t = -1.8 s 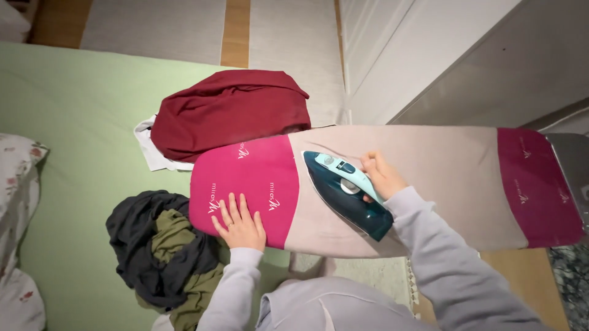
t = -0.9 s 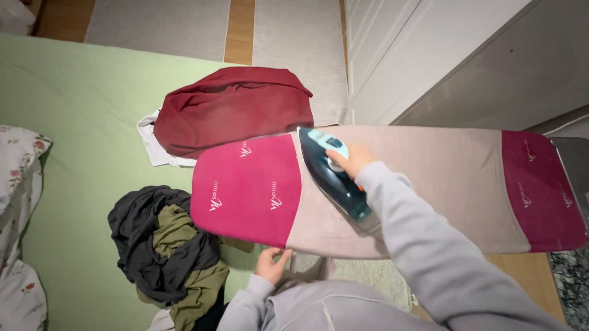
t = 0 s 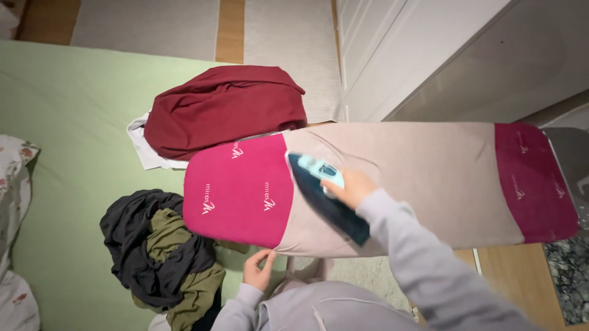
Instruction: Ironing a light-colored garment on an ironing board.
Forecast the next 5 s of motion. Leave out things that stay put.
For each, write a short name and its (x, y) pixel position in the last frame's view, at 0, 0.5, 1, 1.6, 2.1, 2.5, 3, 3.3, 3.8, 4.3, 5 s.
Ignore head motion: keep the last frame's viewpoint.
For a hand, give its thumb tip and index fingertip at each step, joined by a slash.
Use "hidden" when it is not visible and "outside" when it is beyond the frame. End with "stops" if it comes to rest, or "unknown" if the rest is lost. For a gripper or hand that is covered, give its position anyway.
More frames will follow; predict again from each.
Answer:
teal steam iron: (329, 196) (368, 244) (427, 220) (447, 220) (489, 218) (451, 227) (509, 227) (469, 213) (347, 162) (379, 160) (457, 163)
light beige garment: (398, 187) (392, 188) (393, 194) (391, 193) (384, 191) (384, 195) (379, 194) (388, 196) (401, 193) stops
left hand: (274, 255)/(274, 254) (267, 265)/(269, 265) (264, 268)/(260, 265) (266, 248)/(268, 246) (268, 245)/(271, 243) (272, 251)/(265, 244) (263, 253)/(264, 252) (254, 248)/(257, 250) (256, 199)/(256, 196) (307, 148)/(306, 134) (293, 145)/(291, 133)
right hand: (324, 185)/(332, 182) (374, 240)/(377, 231) (428, 218)/(432, 210) (454, 209)/(455, 210) (498, 201)/(500, 213) (455, 220)/(460, 218) (519, 210)/(521, 217) (470, 202)/(475, 196) (342, 146)/(351, 144) (377, 138)/(383, 142) (471, 137)/(478, 151)

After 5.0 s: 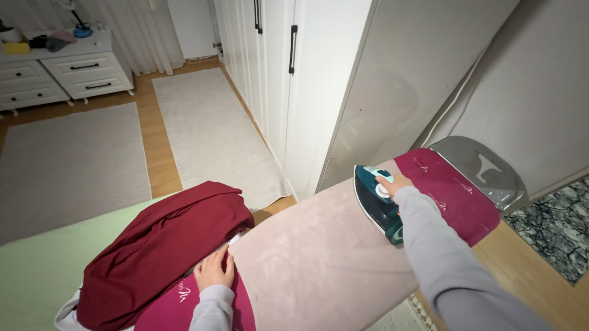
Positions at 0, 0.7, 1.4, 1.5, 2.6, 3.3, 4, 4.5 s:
teal steam iron: (379, 200) (378, 245) (505, 271) (521, 262) (495, 193) (456, 219) (432, 188) (470, 240)
left hand: (231, 256)/(225, 245) (237, 252)/(231, 241) (397, 301)/(399, 295) (426, 293)/(428, 287) (469, 281)/(464, 280) (427, 275)/(430, 277) (436, 298)/(442, 300) outside
right hand: (376, 177)/(389, 184) (373, 232)/(381, 232) (505, 267)/(497, 255) (523, 259)/(514, 245) (509, 195)/(493, 181) (457, 222)/(448, 209) (431, 186)/(423, 179) (478, 243)/(464, 228)

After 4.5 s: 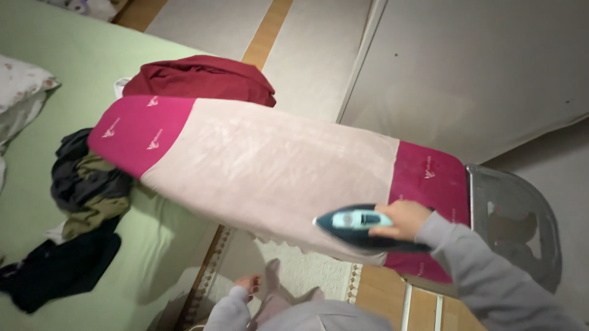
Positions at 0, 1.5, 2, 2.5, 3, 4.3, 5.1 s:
teal steam iron: (370, 229) (347, 189) (464, 158) (465, 205) (470, 212) stops
light beige garment: (276, 175) (279, 172) (282, 169) (285, 171) (283, 172) (280, 187) (280, 175)
left hand: (260, 273)/(264, 276) (168, 187)/(165, 183) (178, 163)/(172, 163) (166, 165)/(166, 165) (165, 155)/(168, 158) (180, 196)/(181, 196) (176, 172)/(175, 171)
right hand: (373, 236)/(381, 222) (355, 183)/(367, 175) (472, 168)/(480, 181) (456, 225)/(481, 229) (393, 244)/(397, 260) (369, 265)/(370, 261) (396, 244)/(401, 247)

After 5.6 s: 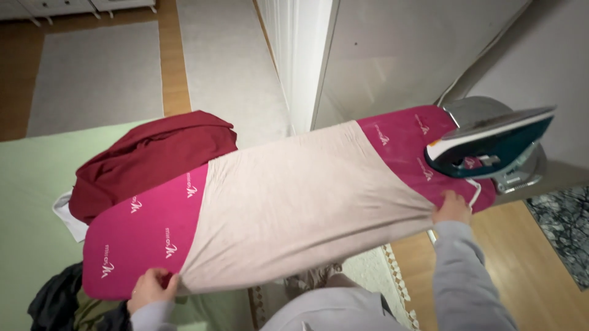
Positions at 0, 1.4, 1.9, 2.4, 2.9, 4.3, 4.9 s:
light beige garment: (299, 207) (288, 173) (298, 194) (291, 184) (295, 191) (301, 195) (301, 195)
left hand: (176, 271)/(162, 271) (135, 165)/(136, 175) (203, 159)/(192, 151) (181, 177)/(167, 168) (174, 184)/(167, 187) (209, 217)/(189, 200) (183, 259)/(161, 252)
right hand: (433, 201)/(440, 193) (409, 102)/(409, 95) (363, 120)/(369, 106) (384, 112)/(387, 111) (382, 115)/(381, 116) (390, 162)/(400, 140) (485, 171)/(511, 175)

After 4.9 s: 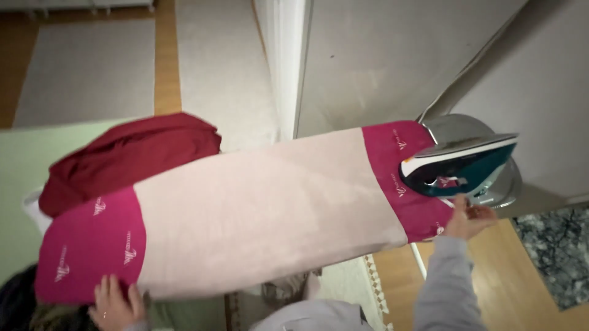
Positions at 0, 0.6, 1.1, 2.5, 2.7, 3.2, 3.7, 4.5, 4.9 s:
teal steam iron: (457, 167) (423, 155) (295, 256) (191, 289) (229, 275) (166, 286) (227, 259) (161, 216) (185, 260)
light beige garment: (262, 211) (262, 211) (262, 211) (281, 226) (276, 225) (275, 228) (275, 228) (265, 236) (277, 226)
left hand: (136, 290)/(111, 282) (151, 307)/(131, 295) (147, 308)/(129, 296) (159, 320)/(163, 312) (164, 319)/(169, 314) (156, 326)/(162, 322) outside/(155, 327) stops
right hand: (454, 200)/(480, 205) (437, 162)/(447, 155) (301, 263)/(307, 238) (192, 296)/(207, 269) (229, 278)/(237, 255) (166, 291)/(182, 265) (224, 259)/(237, 238) (149, 210)/(171, 193) (179, 264)/(191, 238)

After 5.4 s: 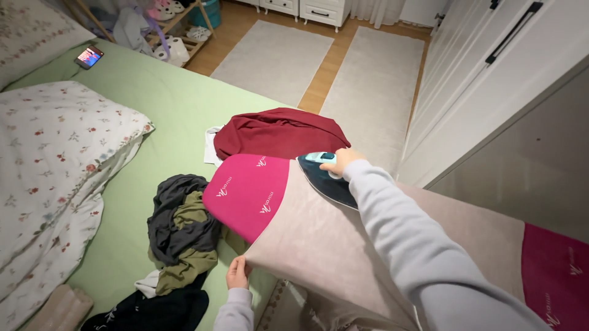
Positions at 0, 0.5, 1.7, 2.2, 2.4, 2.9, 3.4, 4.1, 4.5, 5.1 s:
teal steam iron: (329, 177) (351, 270) (435, 230) (498, 271) (471, 262) (440, 298) outside (396, 281) (396, 223) (320, 231)
light beige garment: (382, 248) (378, 244) (355, 242) (352, 246) (351, 240) (351, 234) (358, 234) (375, 250) (368, 251) (380, 256)
left hand: (241, 254)/(245, 253) (236, 254)/(240, 253) (225, 254)/(230, 255) (230, 250)/(235, 249) (231, 249)/(235, 247) (240, 246)/(242, 245) (248, 243)/(247, 239) (239, 255)/(243, 253) (238, 258)/(244, 257) (242, 259)/(245, 257)
right hand: (321, 168)/(336, 164) (343, 273)/(356, 257) (437, 211)/(452, 210) (509, 250)/(535, 268) (476, 246)/(496, 254) (436, 293)/(447, 286) outside (392, 282)/(403, 270) (391, 215)/(409, 213) (314, 227)/(328, 216)

